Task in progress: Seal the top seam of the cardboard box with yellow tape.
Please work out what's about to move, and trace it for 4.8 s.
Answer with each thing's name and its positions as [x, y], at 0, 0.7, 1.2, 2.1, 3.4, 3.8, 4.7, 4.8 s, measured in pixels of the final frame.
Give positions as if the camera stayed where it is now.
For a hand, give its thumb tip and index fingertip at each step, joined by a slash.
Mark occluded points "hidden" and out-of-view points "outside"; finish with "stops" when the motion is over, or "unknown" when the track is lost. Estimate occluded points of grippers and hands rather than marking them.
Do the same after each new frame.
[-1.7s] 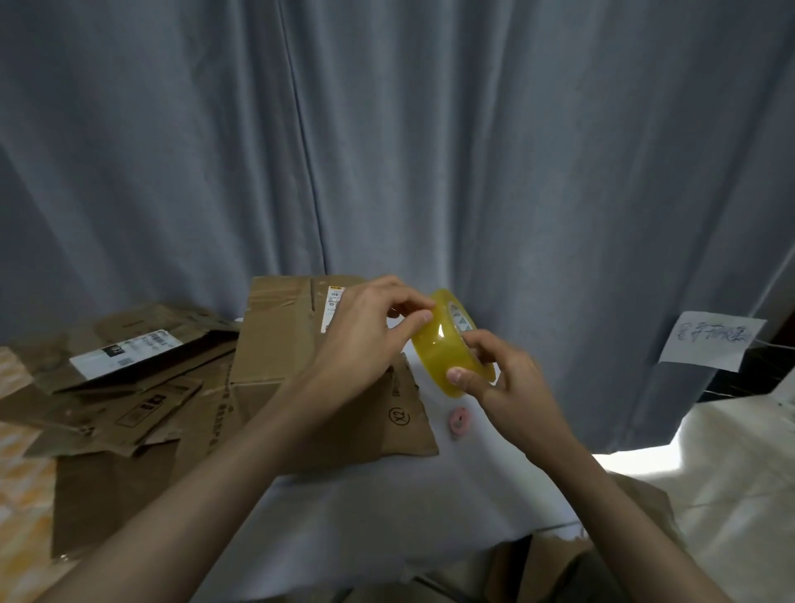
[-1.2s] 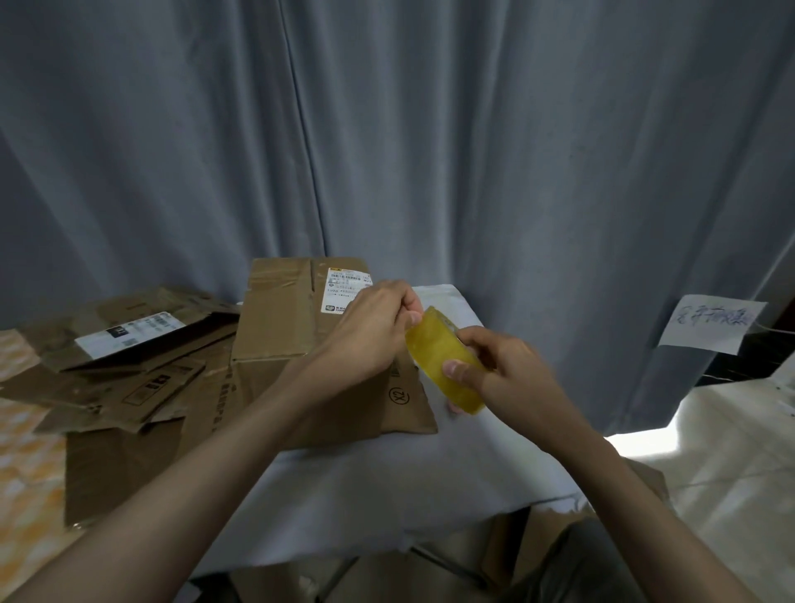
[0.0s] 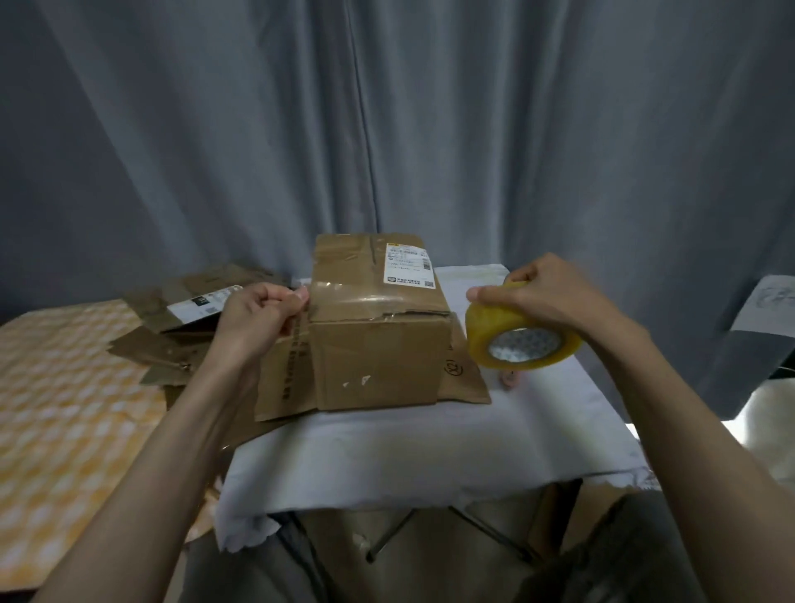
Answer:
yellow tape roll: [522, 333] [508, 325] [511, 321] [509, 336] [501, 352] [496, 357] [493, 371] [498, 370]
left hand: [309, 288]/[302, 300] [315, 311]/[300, 321] [319, 337]/[358, 323] [398, 375]/[399, 328] [430, 386]/[423, 335] [446, 394]/[445, 330] [489, 330]/[445, 333] [504, 340]/[458, 324]
right hand: [465, 287]/[499, 300] [450, 291]/[486, 294] [451, 289]/[487, 289] [448, 307]/[482, 306] [445, 324]/[474, 327] [456, 314]/[480, 330] [486, 308]/[477, 333] [490, 309]/[480, 331]

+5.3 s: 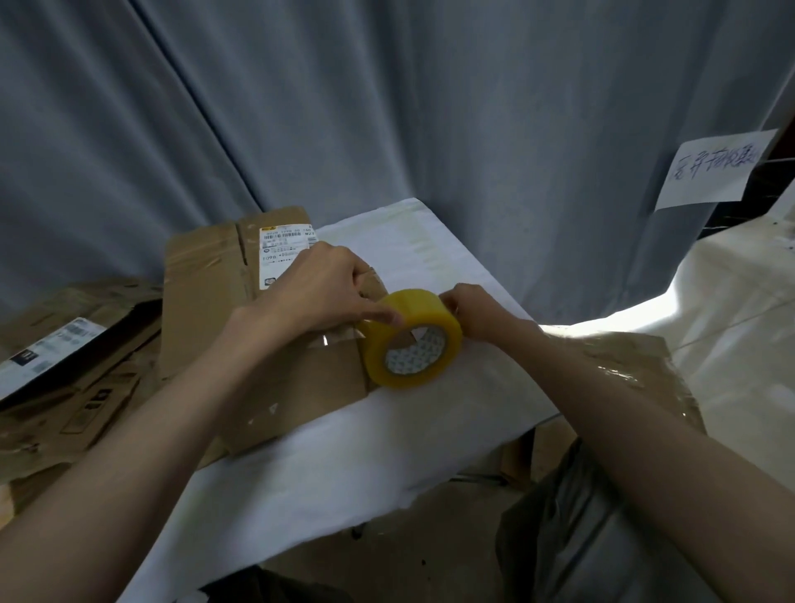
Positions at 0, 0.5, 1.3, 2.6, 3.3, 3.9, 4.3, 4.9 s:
yellow tape roll: [411, 339] [412, 342] [389, 355] [405, 346] [418, 331] [430, 318] [441, 320] [450, 331]
small pink cutter: hidden [473, 280] [386, 335] [489, 346] [489, 346] [489, 346] [489, 346] hidden
left hand: [406, 316]/[345, 298] [394, 316]/[388, 309] [390, 311]/[397, 314] [383, 309]/[393, 308] [360, 315]/[341, 290] [382, 295]/[370, 268] [419, 279]/[413, 272] [420, 247]/[417, 252]
right hand: [450, 318]/[444, 329] [466, 278]/[468, 279] [384, 323]/[385, 319] [368, 322]/[357, 303] [365, 315]/[360, 322] [404, 262]/[393, 270] [435, 259]/[420, 218] [437, 289]/[437, 281]

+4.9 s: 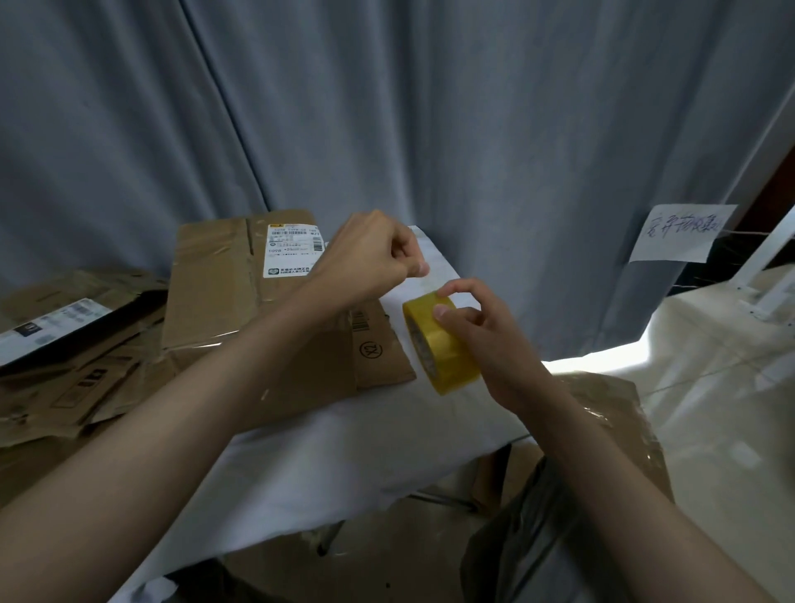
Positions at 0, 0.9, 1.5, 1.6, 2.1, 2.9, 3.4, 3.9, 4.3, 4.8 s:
yellow tape roll: [443, 342] [437, 334] [407, 329] [406, 331] [413, 323] [428, 334] [427, 343] [419, 319] stops
left hand: [424, 266]/[421, 269] [416, 312]/[391, 298] [354, 318]/[340, 305] [351, 325]/[342, 303] [404, 317]/[404, 270] [404, 301]/[415, 286] [403, 321]/[405, 307] [405, 278]/[415, 266] [402, 289]/[403, 287] [414, 286]/[401, 283]
right hand: [435, 304]/[436, 296] [434, 310]/[438, 285] [405, 303]/[410, 277] [405, 308]/[411, 279] [414, 326]/[424, 277] [454, 324]/[443, 281] [452, 325]/[437, 286] [430, 302]/[429, 284] [428, 321]/[425, 299] [428, 317]/[426, 294]

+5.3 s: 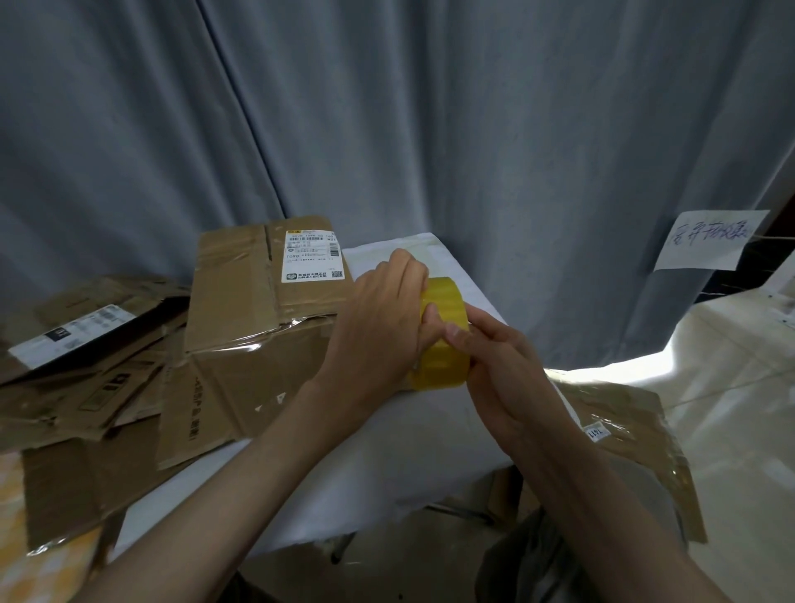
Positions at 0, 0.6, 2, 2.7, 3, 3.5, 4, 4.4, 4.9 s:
left hand: [431, 297]/[417, 293] [427, 291]/[414, 285] [422, 292]/[417, 292] [429, 296]/[414, 303] [430, 281]/[415, 278] [433, 272]/[418, 267] [424, 255]/[407, 249] [411, 243]/[393, 226] [421, 276]/[408, 259]
right hand: [445, 330]/[441, 306] [439, 328]/[438, 304] [443, 326]/[451, 296] [442, 315]/[449, 300] [441, 339]/[467, 294] [439, 313]/[456, 286] [437, 302]/[444, 273] [447, 302]/[454, 301] [448, 297]/[457, 291]

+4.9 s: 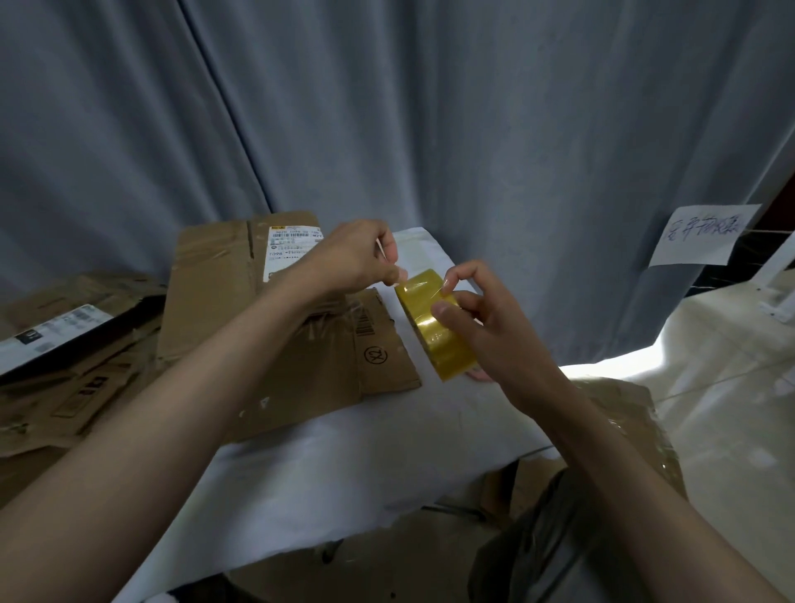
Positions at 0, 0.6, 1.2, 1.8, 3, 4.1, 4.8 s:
yellow tape roll: [436, 324] [428, 314] [420, 322] stops
brown cardboard box: [261, 326] [261, 326] [261, 326] [261, 326] [261, 326] [261, 326] [261, 304]
left hand: [410, 275]/[396, 257] [332, 282]/[332, 286] [335, 332]/[334, 311] [280, 350]/[259, 321] [245, 374]/[221, 357] [186, 373]/[176, 375] [168, 283]/[181, 297]
right hand: [437, 298]/[446, 291] [415, 330]/[400, 305] [344, 311]/[354, 319] [329, 327]/[335, 314] [286, 348]/[297, 325] [339, 332]/[337, 330] [330, 252]/[331, 254]

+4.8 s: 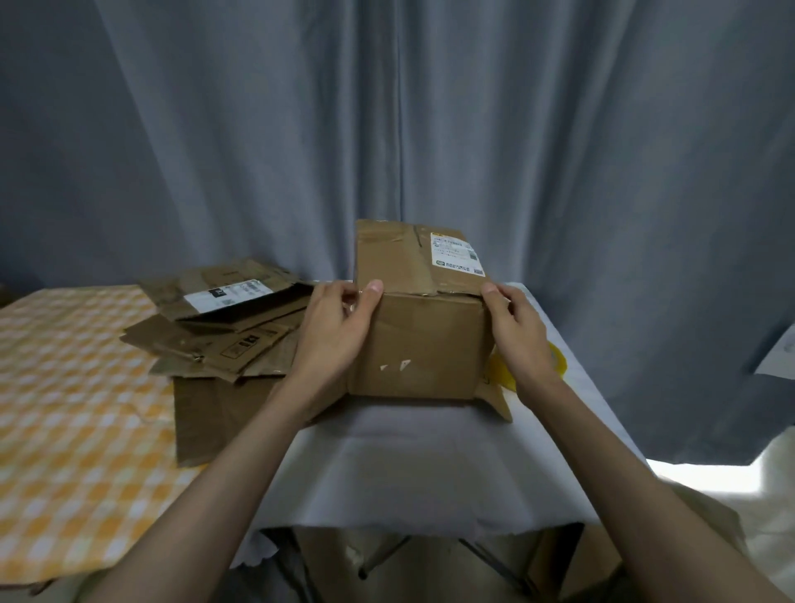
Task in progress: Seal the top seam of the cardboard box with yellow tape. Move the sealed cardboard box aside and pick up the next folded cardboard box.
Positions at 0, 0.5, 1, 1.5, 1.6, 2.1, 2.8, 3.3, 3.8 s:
brown cardboard box: [419, 311] [379, 273] [387, 329] [440, 321] [445, 317] [406, 326] [412, 326] [452, 256] [510, 273]
left hand: [374, 278]/[364, 291] [458, 222]/[439, 202] [412, 392]/[414, 395] [447, 386]/[427, 376] [444, 378]/[415, 354] [371, 327]/[343, 311] [382, 305]/[370, 290] [437, 235]/[424, 227] [509, 239]/[488, 245]
right hand: [491, 283]/[484, 285] [461, 328]/[437, 329] [419, 346]/[427, 309] [518, 363]/[521, 330] [520, 363]/[518, 333] [467, 350]/[480, 330] [451, 309]/[442, 302] [487, 232]/[505, 232] [542, 240]/[553, 248]

